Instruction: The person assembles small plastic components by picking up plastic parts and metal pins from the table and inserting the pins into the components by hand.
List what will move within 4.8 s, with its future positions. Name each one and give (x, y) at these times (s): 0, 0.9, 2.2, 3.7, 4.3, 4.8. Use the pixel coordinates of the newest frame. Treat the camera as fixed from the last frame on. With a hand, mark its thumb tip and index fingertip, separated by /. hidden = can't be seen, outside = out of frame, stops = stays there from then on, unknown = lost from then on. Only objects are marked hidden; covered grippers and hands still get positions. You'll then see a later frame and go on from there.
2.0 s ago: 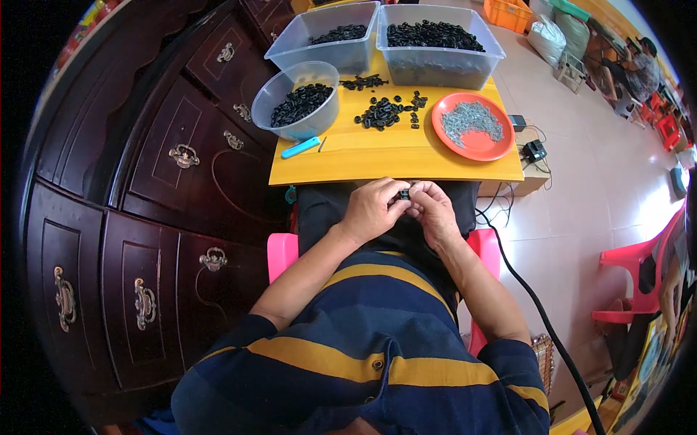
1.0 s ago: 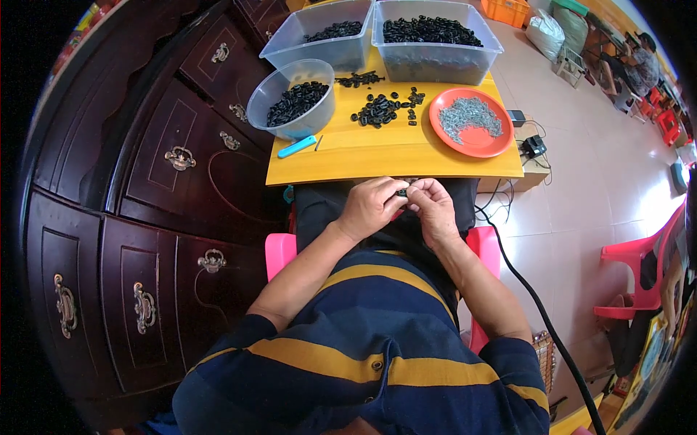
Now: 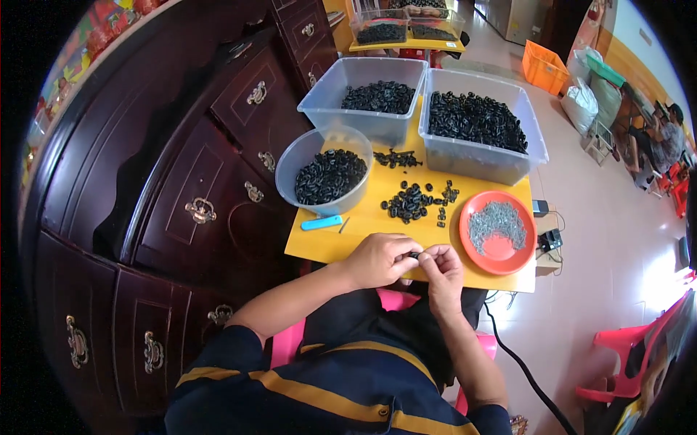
left hand: (415, 264)/(418, 252) (432, 230)/(433, 223) (459, 229)/(454, 230) (488, 230)/(490, 224) (424, 250)/(428, 245) (427, 252)/(431, 245)
right hand: (424, 254)/(428, 253) (401, 275)/(404, 274) (453, 242)/(449, 243) (413, 265)/(411, 260) (427, 257)/(427, 252) (428, 258)/(425, 258)

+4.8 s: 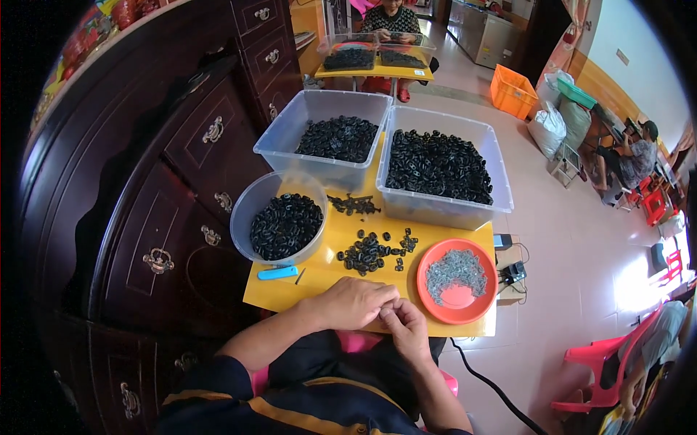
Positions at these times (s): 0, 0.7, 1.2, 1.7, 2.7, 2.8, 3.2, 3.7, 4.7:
small black plastic base piece: hidden (393, 315) (394, 305) (394, 301) (391, 304) (390, 304) (387, 307) (389, 306) (395, 302)
left hand: (383, 308)/(387, 301) (389, 307)/(389, 303) (384, 301)/(382, 298) (383, 300)/(381, 298) (382, 302)/(381, 300) (381, 302)/(380, 301) (381, 305)/(380, 304) (381, 304)/(380, 303) (361, 272)/(360, 266)
right hand: (385, 310)/(382, 309) (396, 308)/(393, 310) (398, 303)/(396, 301) (396, 305)/(399, 298) (390, 309)/(395, 302) (389, 309)/(393, 303) (386, 312)/(389, 306) (387, 310)/(391, 305) (395, 307)/(398, 300)

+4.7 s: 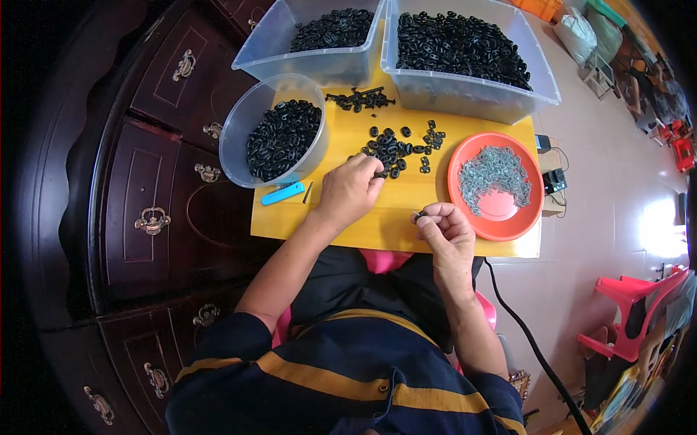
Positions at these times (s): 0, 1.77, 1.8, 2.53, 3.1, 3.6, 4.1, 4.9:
black oval plastic cap: (380, 174) (415, 216) (416, 217) (409, 208) (411, 212) (414, 213) stops
left hand: (379, 179)/(376, 171) (411, 223)/(420, 211) (411, 223)/(420, 212) (405, 214)/(414, 199) (407, 221)/(416, 202) (407, 222)/(420, 207) (415, 228)/(428, 201) (417, 224)/(423, 208)
right hand: (422, 221)/(426, 211) (441, 218)/(439, 209) (442, 218)/(439, 209) (434, 216)/(434, 208) (426, 220)/(428, 212) (422, 221)/(423, 212) (424, 216)/(415, 216) (432, 214)/(423, 216)

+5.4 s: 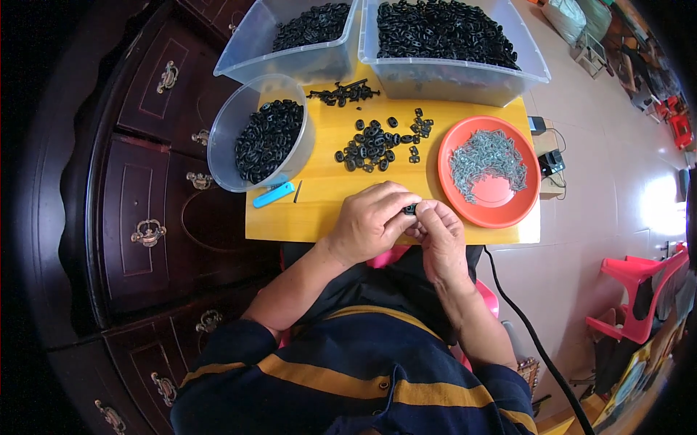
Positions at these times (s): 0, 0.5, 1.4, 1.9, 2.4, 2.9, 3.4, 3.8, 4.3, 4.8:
small black plastic base piece: (412, 211) (416, 211) (371, 167) hidden hidden hidden hidden hidden hidden hidden
black oval plastic cap: (408, 209) (412, 210) (367, 166) hidden hidden hidden hidden hidden hidden hidden
left hand: (413, 216)/(417, 201) (417, 218)/(421, 201) (374, 179)/(381, 168) (323, 134)/(331, 115) (355, 173)/(356, 155) (370, 178)/(369, 169) (398, 204)/(396, 206) (435, 179)/(434, 175) (491, 192)/(503, 185) (496, 190)/(496, 189)
right hand: (424, 205)/(415, 210) (428, 204)/(418, 209) (404, 216)/(399, 215) (404, 216)/(400, 216) (405, 217)/(398, 216) (402, 218)/(397, 217) (408, 209)/(407, 202) (398, 215)/(397, 215) (377, 236)/(379, 232) (377, 235)/(379, 231)

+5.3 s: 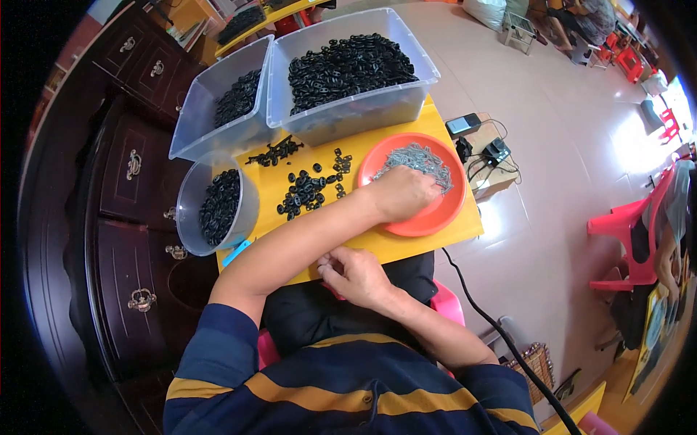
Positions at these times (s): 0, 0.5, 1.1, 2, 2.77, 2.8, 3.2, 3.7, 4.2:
black oval plastic cap: hidden hidden hidden hidden hidden hidden hidden (323, 201) (335, 225)
left hand: (426, 199)/(425, 195) (393, 187)/(389, 182) (334, 231)/(337, 224) (333, 230)/(334, 214) (326, 235)/(327, 215) (321, 234)/(321, 214) (312, 224)/(307, 211) (325, 209)/(321, 204) (329, 224)/(336, 222)
right hand: (325, 269)/(326, 266) (329, 256)/(330, 252) (352, 230)/(352, 224) unknown

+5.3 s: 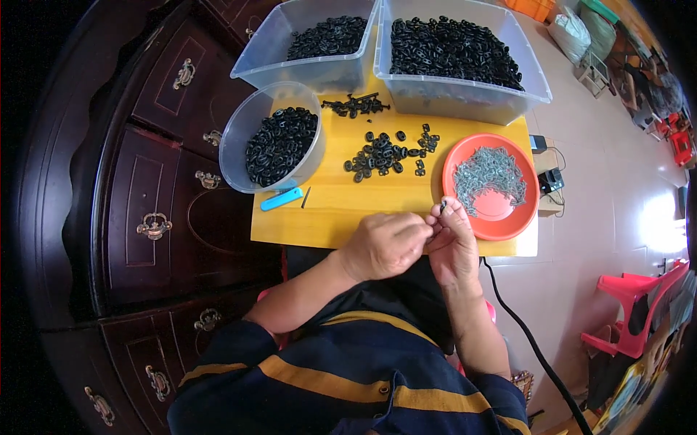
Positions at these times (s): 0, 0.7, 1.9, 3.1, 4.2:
small black plastic base piece: (443, 204) (434, 209) (415, 218) stops
black oval plastic cap: hidden (432, 257) (408, 218) stops
left hand: (420, 237)/(428, 230) (431, 261)/(438, 251) (404, 227)/(414, 210) (415, 224)/(419, 206) (413, 225)/(418, 210)
right hand: (450, 209)/(447, 200) (440, 212)/(439, 203) (419, 221)/(419, 213) (430, 214)/(421, 214) (426, 215)/(417, 218)

